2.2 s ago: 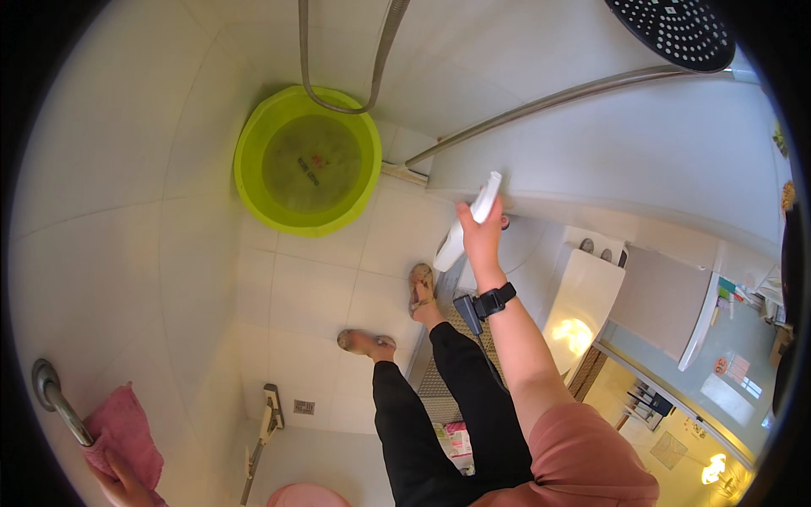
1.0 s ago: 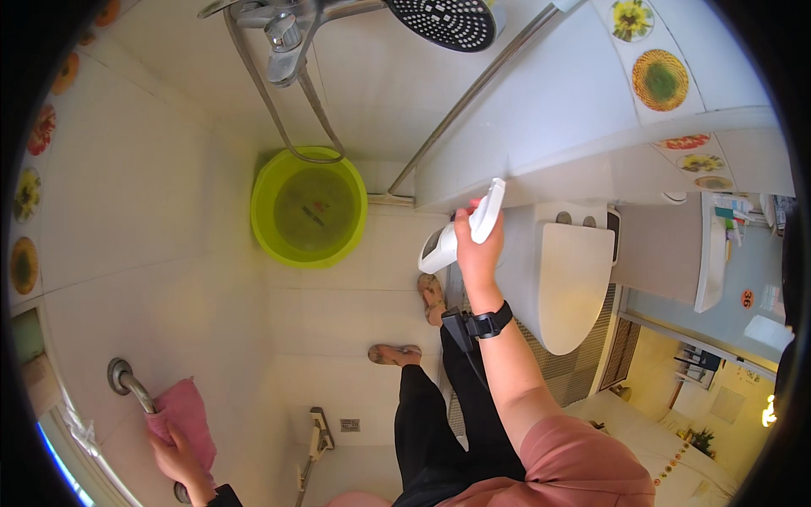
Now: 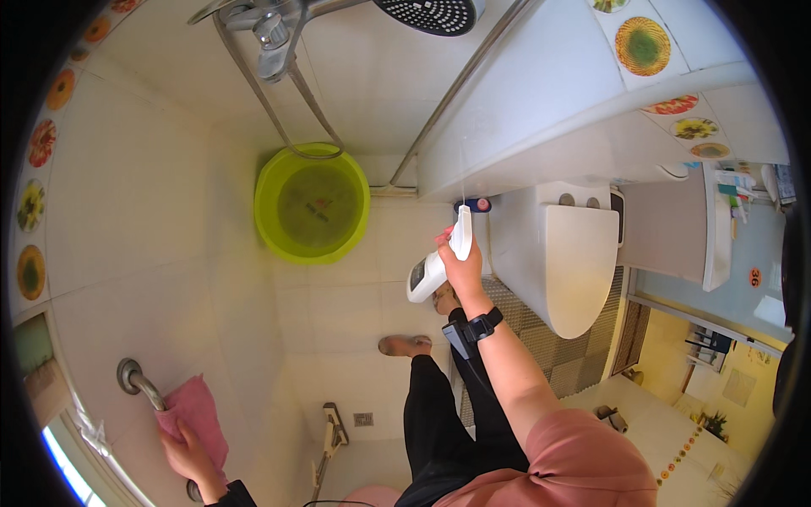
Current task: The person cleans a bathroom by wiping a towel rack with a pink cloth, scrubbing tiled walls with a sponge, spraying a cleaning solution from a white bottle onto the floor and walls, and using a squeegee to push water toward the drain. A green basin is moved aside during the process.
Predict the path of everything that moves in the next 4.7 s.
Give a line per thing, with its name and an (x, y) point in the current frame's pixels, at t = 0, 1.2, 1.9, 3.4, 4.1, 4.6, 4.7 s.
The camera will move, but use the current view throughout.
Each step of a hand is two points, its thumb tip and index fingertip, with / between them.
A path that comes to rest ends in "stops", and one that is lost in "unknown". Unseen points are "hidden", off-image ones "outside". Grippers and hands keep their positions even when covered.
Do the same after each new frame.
white spray bottle: (438, 261) (396, 184) (303, 248) (401, 264) (384, 227) (381, 307) (381, 315)
green plastic basin: (312, 204) (312, 204) (312, 204) (312, 204) (312, 204) (328, 252) (331, 264)
pink cloth: (195, 422) (198, 421) (200, 424) (198, 435) (192, 484) (181, 461) (179, 457)
left hand: (176, 421)/(157, 419) (183, 425)/(166, 426) (190, 424)/(171, 422) (185, 445)/(172, 440) (170, 489)/(160, 484) (160, 466)/(145, 463) (154, 462)/(138, 459)
right hand: (438, 243)/(447, 232) (382, 189)/(391, 159) (296, 261)/(289, 232) (378, 248)/(378, 240) (374, 204)/(370, 202) (363, 297)/(365, 290) (366, 311)/(368, 302)

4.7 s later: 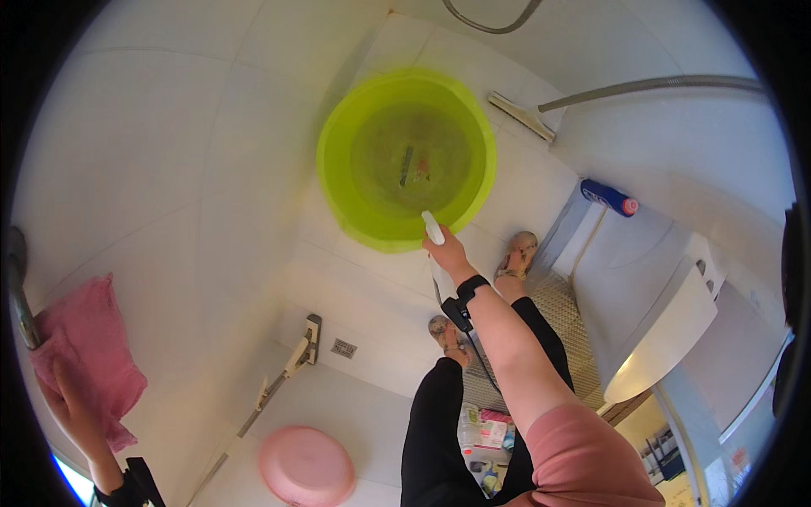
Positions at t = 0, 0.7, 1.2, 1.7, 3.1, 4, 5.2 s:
white spray bottle: (437, 253) (416, 316) (448, 188) (461, 92) (466, 134) (555, 183) (531, 214)
green plastic basin: (407, 160) (379, 228) stops
pink cloth: (89, 360) (74, 350) (102, 346) (110, 348) (108, 346) (108, 347) (104, 337)
right hand: (422, 240)/(429, 229) (403, 306)/(405, 295) (437, 194)/(438, 161) (425, 66)/(438, 62) (436, 133)/(457, 124) (560, 140)/(574, 157) (523, 187)/(542, 182)

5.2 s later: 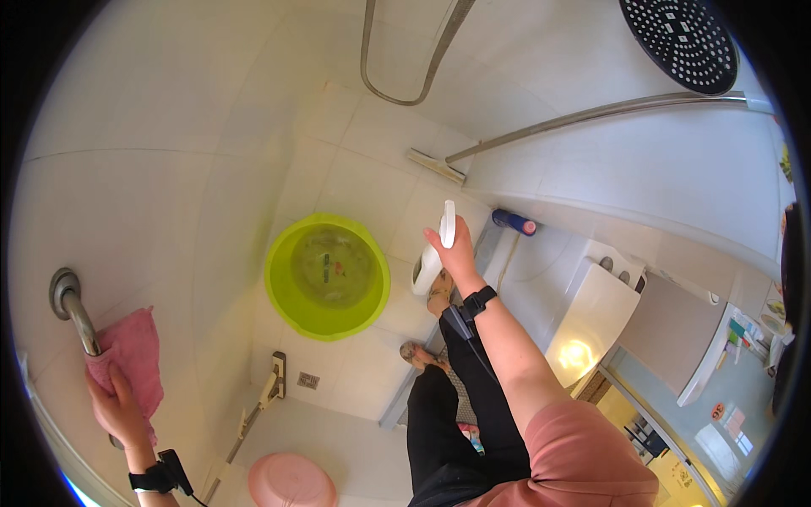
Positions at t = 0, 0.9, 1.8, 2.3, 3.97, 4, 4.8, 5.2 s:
white spray bottle: (435, 251) (387, 195) (371, 184) (327, 213) (282, 193) (270, 197) (342, 213) (349, 199)
pink cloth: (128, 363) (145, 372) (152, 366) (152, 366) (96, 373) stops
left hand: (108, 366)/(91, 357) (118, 377)/(99, 366) (124, 376)/(103, 364) (124, 374)/(103, 365) (133, 381)/(96, 371) (142, 394)/(103, 388) (380, 412)/(380, 396) (359, 386)/(357, 370)
right hand: (426, 232)/(443, 226) (364, 193)/(381, 180) (359, 193)/(357, 167) (326, 224)/(314, 200) (259, 222)/(244, 199) (249, 224)/(232, 199) (326, 212)/(320, 194) (329, 200)/(328, 187)

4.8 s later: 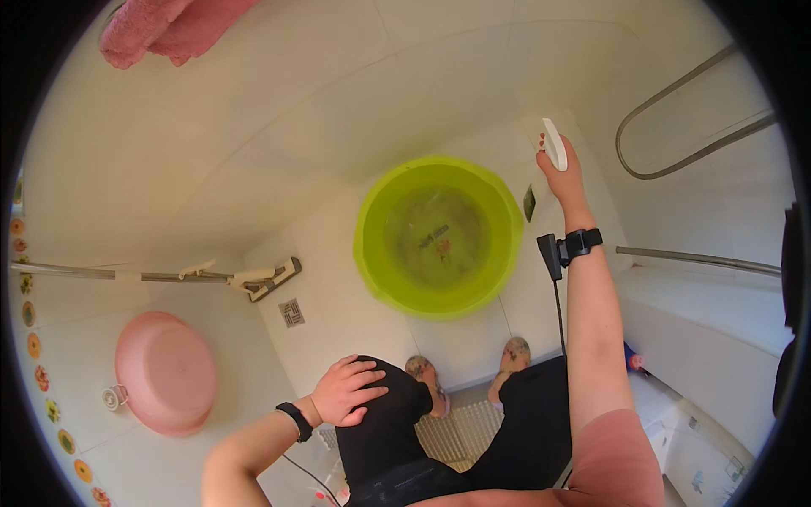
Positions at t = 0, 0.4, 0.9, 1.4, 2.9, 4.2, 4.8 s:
white spray bottle: (545, 171) (545, 176) (547, 180) (544, 195) (548, 186) (515, 192) (574, 289)
green plastic basin: (438, 237) (438, 237) (438, 237) (438, 237) (430, 234) (315, 293) (324, 262)
left hand: (366, 408)/(384, 391) (367, 360)/(383, 341) unknown
right hand: (537, 155)/(541, 139) (532, 157)/(538, 148) (536, 159)/(545, 159) (529, 176)/(537, 177) (535, 155)/(539, 143) (505, 160)/(508, 148) (566, 275)/(572, 257)

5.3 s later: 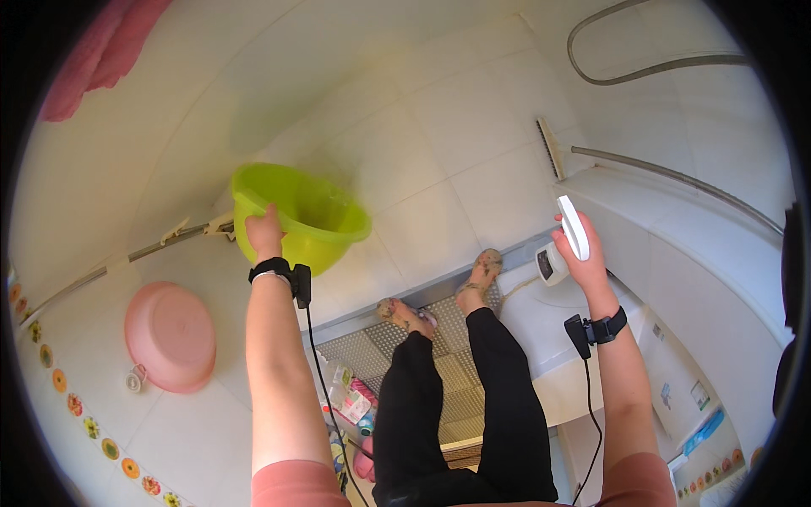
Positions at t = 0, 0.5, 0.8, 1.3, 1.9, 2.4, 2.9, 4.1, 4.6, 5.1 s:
white spray bottle: (561, 245) (541, 249) (536, 245) (527, 229) (431, 200) (463, 217) (474, 219) (431, 200) (440, 194) (462, 197)
green plastic basin: (299, 219) (266, 254) (284, 257) (301, 260) (320, 310) (332, 288) (318, 277) (314, 331) stops
left hand: (273, 204)/(268, 215) (282, 242)/(260, 247) (260, 264)/(248, 270) (287, 310)/(295, 311) (403, 363)/(394, 360) (392, 316)/(406, 318) (357, 309)/(365, 304) (371, 365)/(357, 358) (484, 428)/(484, 424) (476, 425)/(475, 424)
right hand: (556, 238)/(561, 221) (534, 244)/(539, 224) (527, 248)/(534, 224) (512, 226)/(517, 206) (417, 201)/(419, 176) (449, 214)/(452, 195) (463, 214)/(464, 197) (409, 184)/(418, 170) (420, 179)/(435, 182) (450, 174)/(463, 178)

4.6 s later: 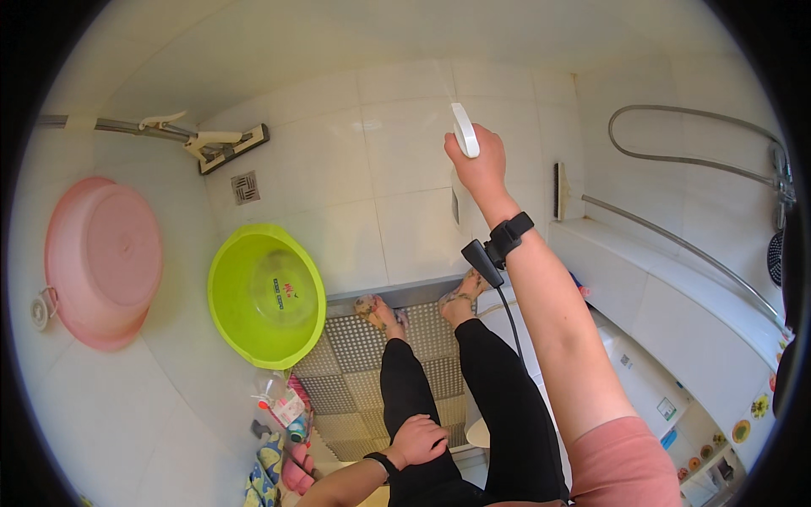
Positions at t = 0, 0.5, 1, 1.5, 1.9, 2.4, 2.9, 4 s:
white spray bottle: (463, 162) (483, 171) (511, 173) (457, 175) (433, 182) (490, 189) (558, 193) (573, 199)
left hand: (446, 439)/(445, 435) (436, 436)/(434, 435) (433, 435)/(431, 434) stops
right hand: (449, 142)/(461, 150) (480, 144)/(488, 154) (516, 143)/(521, 157) (444, 164)/(453, 164) (420, 175)/(429, 171) (484, 169)/(490, 173) (567, 166)/(568, 175) (590, 169)/(586, 177)

